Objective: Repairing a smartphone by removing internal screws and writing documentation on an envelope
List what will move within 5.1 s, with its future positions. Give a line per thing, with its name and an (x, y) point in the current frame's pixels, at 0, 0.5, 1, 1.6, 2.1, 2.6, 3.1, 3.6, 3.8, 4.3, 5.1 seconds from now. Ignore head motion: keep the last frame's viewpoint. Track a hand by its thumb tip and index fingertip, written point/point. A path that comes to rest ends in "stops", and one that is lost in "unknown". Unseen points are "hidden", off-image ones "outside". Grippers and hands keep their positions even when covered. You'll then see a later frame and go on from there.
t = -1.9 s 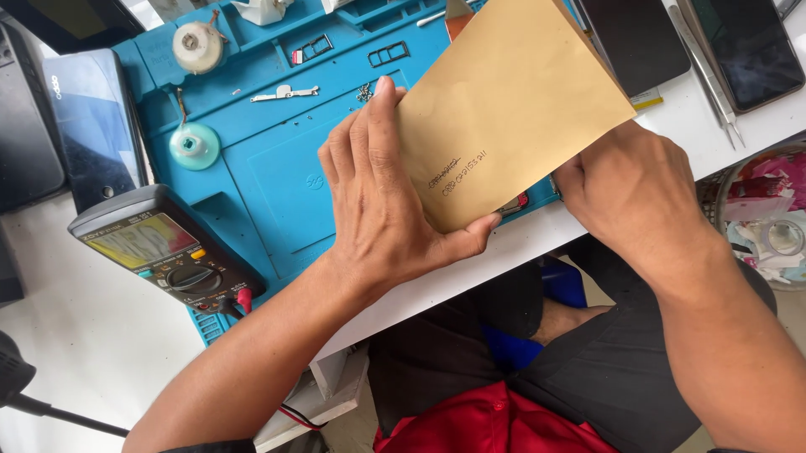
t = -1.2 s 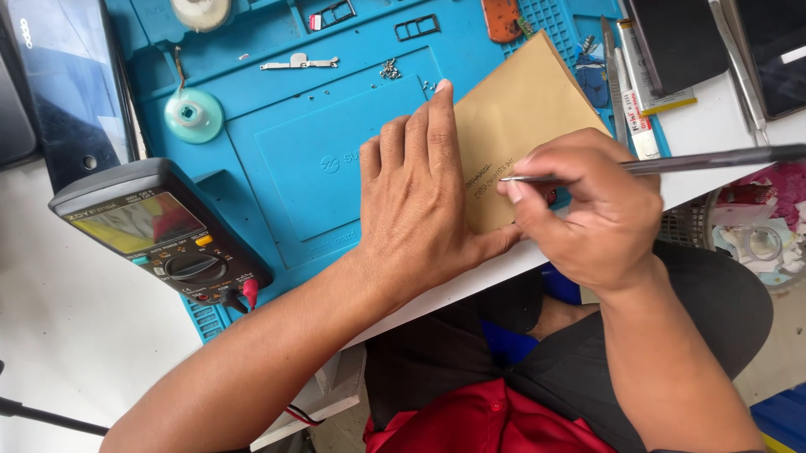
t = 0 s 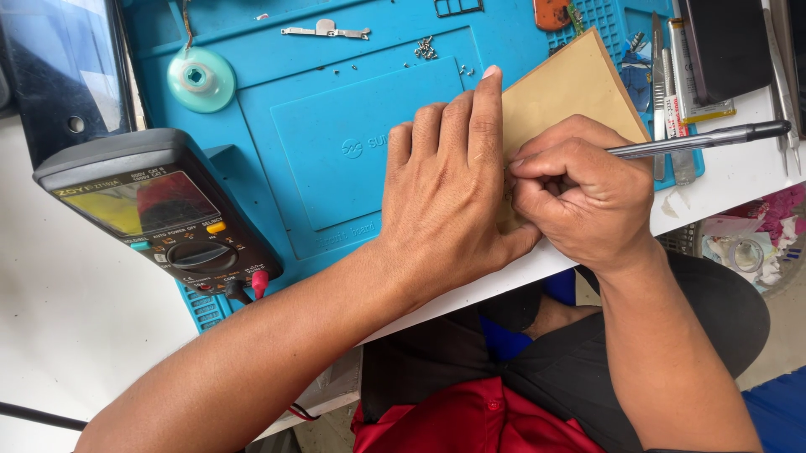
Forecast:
black ballpoint pen: (655, 148) (653, 145) (659, 139) (651, 139) (658, 137) (655, 138) (658, 137) (659, 135) (662, 135) (712, 128) (682, 108)
left hand: (527, 212)/(490, 71) (531, 212)/(489, 70) (542, 222)/(491, 70) (546, 229)/(491, 74) (549, 229)/(491, 76) (549, 228)/(492, 75) (549, 230)/(491, 77) (546, 234)/(492, 75) (554, 230)/(493, 75) (546, 242)/(496, 71) (421, 192)/outside
right hand: (520, 162)/(516, 173) (526, 159)/(524, 167) (530, 156)/(534, 165) (528, 153)/(533, 163) (531, 152)/(540, 160) (533, 149)/(539, 160) (532, 144)/(538, 159) (538, 142)/(549, 155) (539, 144)/(543, 158) (567, 135)/(584, 143) (650, 163)/(653, 86)

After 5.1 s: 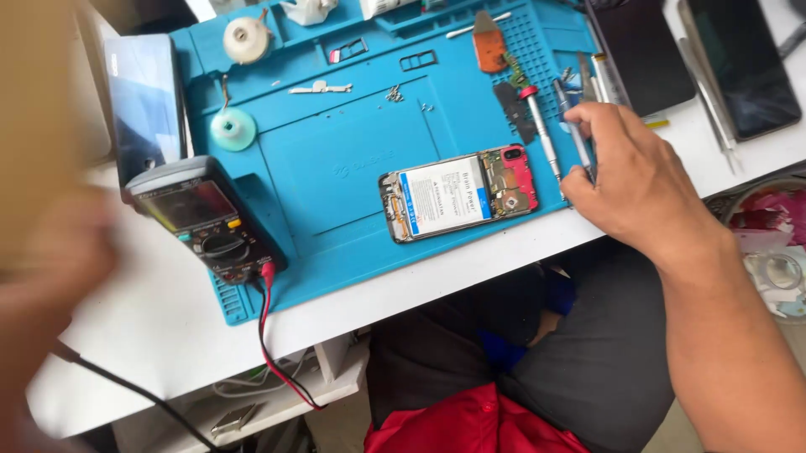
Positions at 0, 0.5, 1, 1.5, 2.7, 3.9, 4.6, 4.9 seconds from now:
silver screwdriver with red cap: (543, 132) (543, 132) (543, 132) (540, 131) (600, 148) (609, 167) stops
opened red smartphone: (458, 194) (458, 194) (458, 194) (487, 190) (465, 183) stops
left hand: (354, 192)/(123, 33) (373, 155)/outside (446, 213)/(401, 93) (525, 222)/(507, 143) (527, 213)/(512, 163) stops
right hand: (580, 176)/(574, 116) (573, 168)/(570, 133) (590, 168)/(579, 162) (550, 159)/(558, 141) (574, 164)/(640, 115) (582, 176)/(664, 130) (584, 177)/(670, 131) (586, 178)/(671, 133)

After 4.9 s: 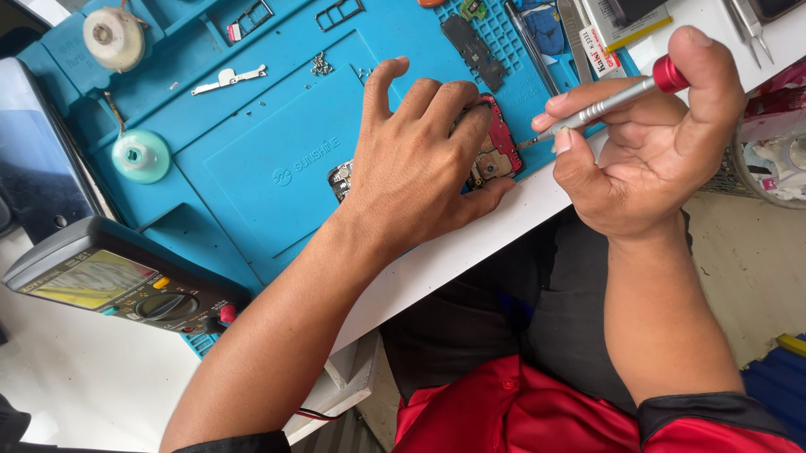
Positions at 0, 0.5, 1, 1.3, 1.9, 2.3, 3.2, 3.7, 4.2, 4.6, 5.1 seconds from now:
silver screwdriver with red cap: (602, 108) (573, 116) (575, 115) (584, 109) (595, 109) (600, 114) (600, 119) (600, 118) (611, 119) (624, 119) (633, 102)
left hand: (512, 178)/(478, 119) (506, 183)/(478, 118) (506, 183)/(476, 126) (521, 183)/(479, 152) (503, 161)/(476, 159) (506, 164)/(480, 159) (507, 170)/(485, 151) (506, 168)/(487, 153) (509, 154)/(496, 145) (510, 149)/(494, 149) (510, 144)/(498, 136)
right hand: (571, 123)/(678, 46) (538, 128)/(621, 67) (550, 127)/(618, 64) (564, 113)/(632, 52) (577, 125)/(652, 51) (580, 120)/(654, 61) (572, 135)/(652, 70) (566, 136)/(664, 66) (591, 135)/(697, 54) (605, 134)/(740, 49) (616, 105)/(759, 31)

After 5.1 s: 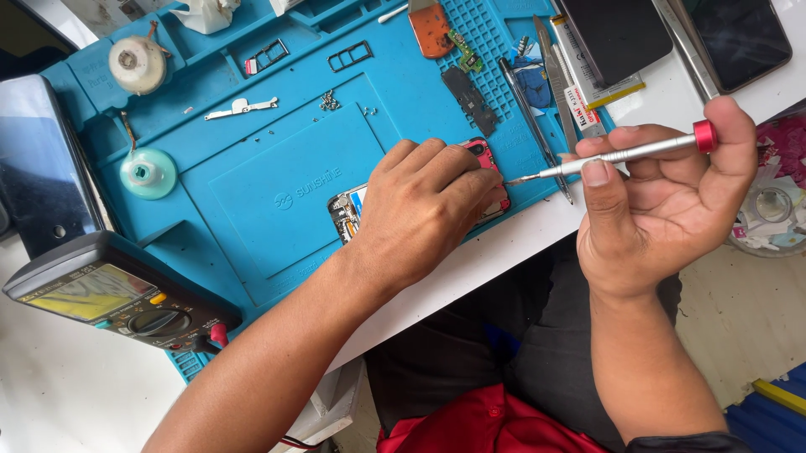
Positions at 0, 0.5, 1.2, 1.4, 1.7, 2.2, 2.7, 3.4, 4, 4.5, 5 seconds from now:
silver screwdriver with red cap: (611, 159) (606, 161) (599, 165) (597, 165) (596, 166) (581, 161) (560, 145) (557, 153) (564, 164) (562, 165) (576, 158)
left hand: (502, 186)/(491, 178) (507, 189)/(500, 186) (348, 108)/(357, 119) (348, 111)/(353, 121) (346, 114)/(356, 109) (460, 161)/(460, 136) (463, 170)/(459, 151) (463, 169)/(462, 148) (475, 165)/(469, 144) (469, 164)/(471, 145) (467, 167)/(469, 144)
right hand: (597, 158)/(716, 108) (585, 159)/(697, 111) (584, 160)/(689, 115) (580, 161)/(685, 115) (580, 164)/(681, 119) (573, 164)/(657, 127) (532, 149)/(599, 109) (537, 167)/(590, 119) (533, 176)/(598, 148) (534, 178)/(601, 147) (543, 165)/(625, 133)

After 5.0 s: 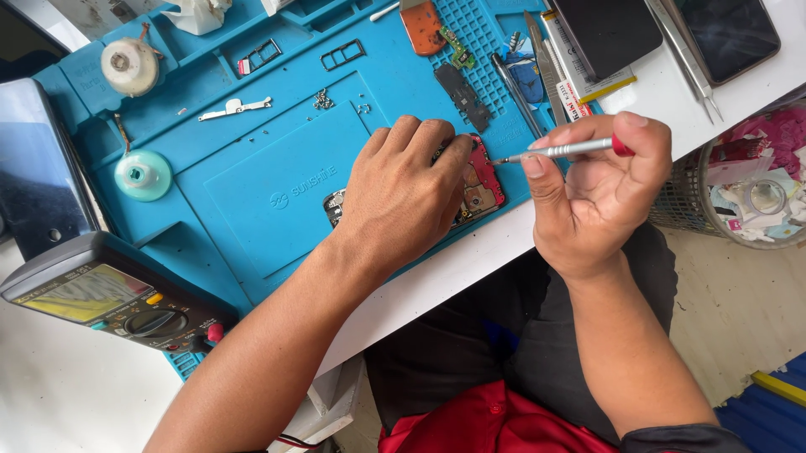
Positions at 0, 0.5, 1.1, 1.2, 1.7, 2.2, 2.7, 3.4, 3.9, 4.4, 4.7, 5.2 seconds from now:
silver screwdriver with red cap: (567, 150) (568, 152) (570, 155) (572, 156) (569, 162) (549, 158) (546, 158) (545, 151) (529, 132) (536, 140) (539, 142) (539, 152)
left hand: (461, 162)/(462, 140) (466, 168)/(467, 143) (469, 165)/(474, 148) (472, 164)/(474, 148) (467, 159)/(456, 164) (353, 115)/(362, 98) (334, 124)/(347, 114) (395, 132)/(415, 102) (446, 157)/(454, 149) stops
right hand: (535, 158)/(615, 124) (548, 163)/(625, 118) (551, 164)/(648, 121) (554, 164)/(654, 124) (549, 171)/(658, 134) (537, 167)/(614, 128) (532, 168)/(604, 133) (525, 161)/(593, 122) (512, 143)/(556, 93) (517, 151)/(569, 102) (519, 149)/(574, 117) (508, 158)/(576, 123)

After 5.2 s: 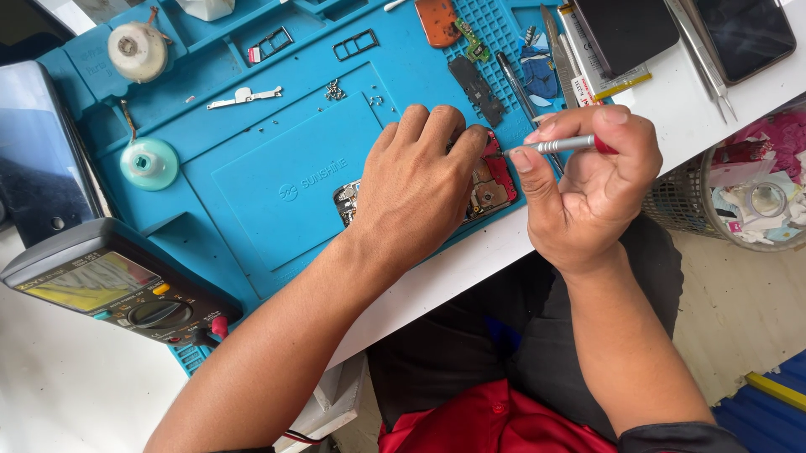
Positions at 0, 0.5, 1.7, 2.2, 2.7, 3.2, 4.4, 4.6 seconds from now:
silver screwdriver with red cap: (560, 145) (553, 160) (569, 153) (567, 151) (573, 152) (578, 153) (581, 174) (578, 171)
left hand: (464, 151)/(471, 140) (463, 153)/(470, 142) (470, 151)/(473, 137) (480, 153)/(474, 137) (472, 150)/(472, 140) (475, 150)/(478, 145) (364, 110)/(366, 101) (370, 109)/(367, 102)
right hand: (526, 151)/(602, 115) (525, 160)/(594, 146) (539, 163)/(632, 126) (554, 163)/(657, 120) (560, 163)/(666, 118) (563, 165)/(671, 122) (565, 180)/(656, 146) (558, 175)/(643, 144)

